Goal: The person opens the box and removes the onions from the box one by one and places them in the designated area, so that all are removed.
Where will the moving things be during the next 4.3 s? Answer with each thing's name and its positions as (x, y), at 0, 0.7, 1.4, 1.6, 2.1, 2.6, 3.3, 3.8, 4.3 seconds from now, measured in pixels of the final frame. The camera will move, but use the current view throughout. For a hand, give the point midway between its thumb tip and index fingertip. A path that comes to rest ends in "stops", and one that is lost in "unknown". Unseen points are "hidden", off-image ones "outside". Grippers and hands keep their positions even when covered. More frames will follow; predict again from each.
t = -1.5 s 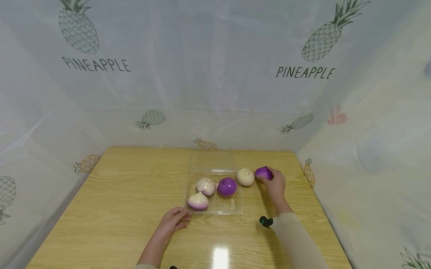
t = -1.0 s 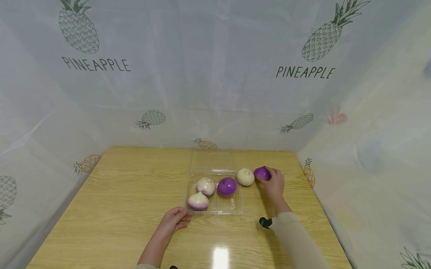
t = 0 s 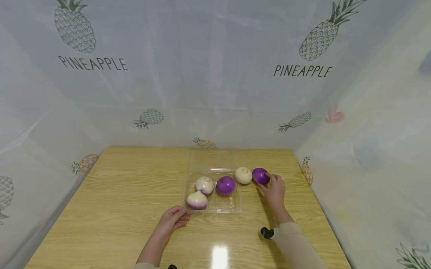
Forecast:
right hand: (265, 181) (263, 181) (238, 186) (229, 189) (213, 197) (200, 201) (196, 203) (196, 202) (200, 198)

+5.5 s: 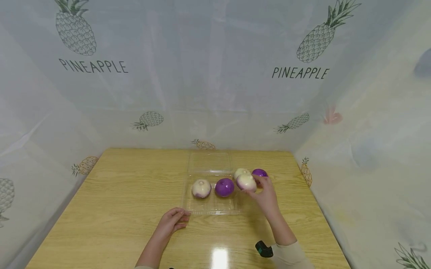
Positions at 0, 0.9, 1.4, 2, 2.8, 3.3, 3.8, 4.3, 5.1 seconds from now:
white onion with purple base: (246, 183) (277, 178) stops
right hand: (250, 186) (282, 181) (286, 181) (284, 181) (283, 181) (284, 181) (277, 181) (258, 183) (233, 188)

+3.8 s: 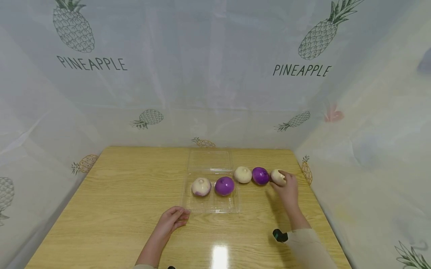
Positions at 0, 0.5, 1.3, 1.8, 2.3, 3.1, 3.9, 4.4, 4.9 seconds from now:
purple onion: (224, 186) (224, 186) (224, 186) (224, 186) (223, 187) (223, 187) (227, 183) (239, 180) (260, 178)
right hand: (278, 179) (258, 182) (233, 187) (225, 188) (222, 189) (223, 189) (227, 186) (242, 184) (264, 182)

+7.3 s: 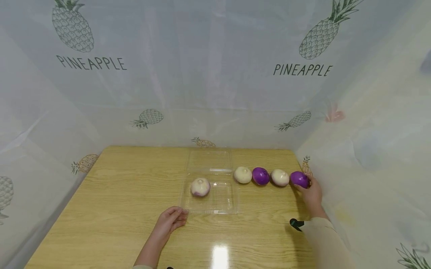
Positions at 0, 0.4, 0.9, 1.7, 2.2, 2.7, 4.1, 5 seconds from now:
purple onion: (300, 180) (298, 179) (294, 179) stops
right hand: (306, 182) (304, 182) (300, 182) (298, 180) (274, 178) (247, 180) (196, 187) (192, 188)

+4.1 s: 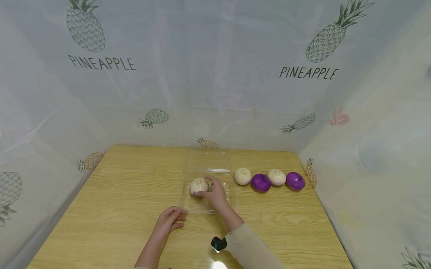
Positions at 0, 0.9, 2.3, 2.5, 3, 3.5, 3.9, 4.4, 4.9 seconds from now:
white onion with purple patches: (199, 188) (198, 187) (242, 182) (254, 183) (278, 185) (291, 186) (301, 186) (292, 194) (290, 193)
right hand: (200, 187) (197, 188) (245, 184) (257, 185) (283, 186) (297, 187) (307, 187) (298, 194) (296, 194)

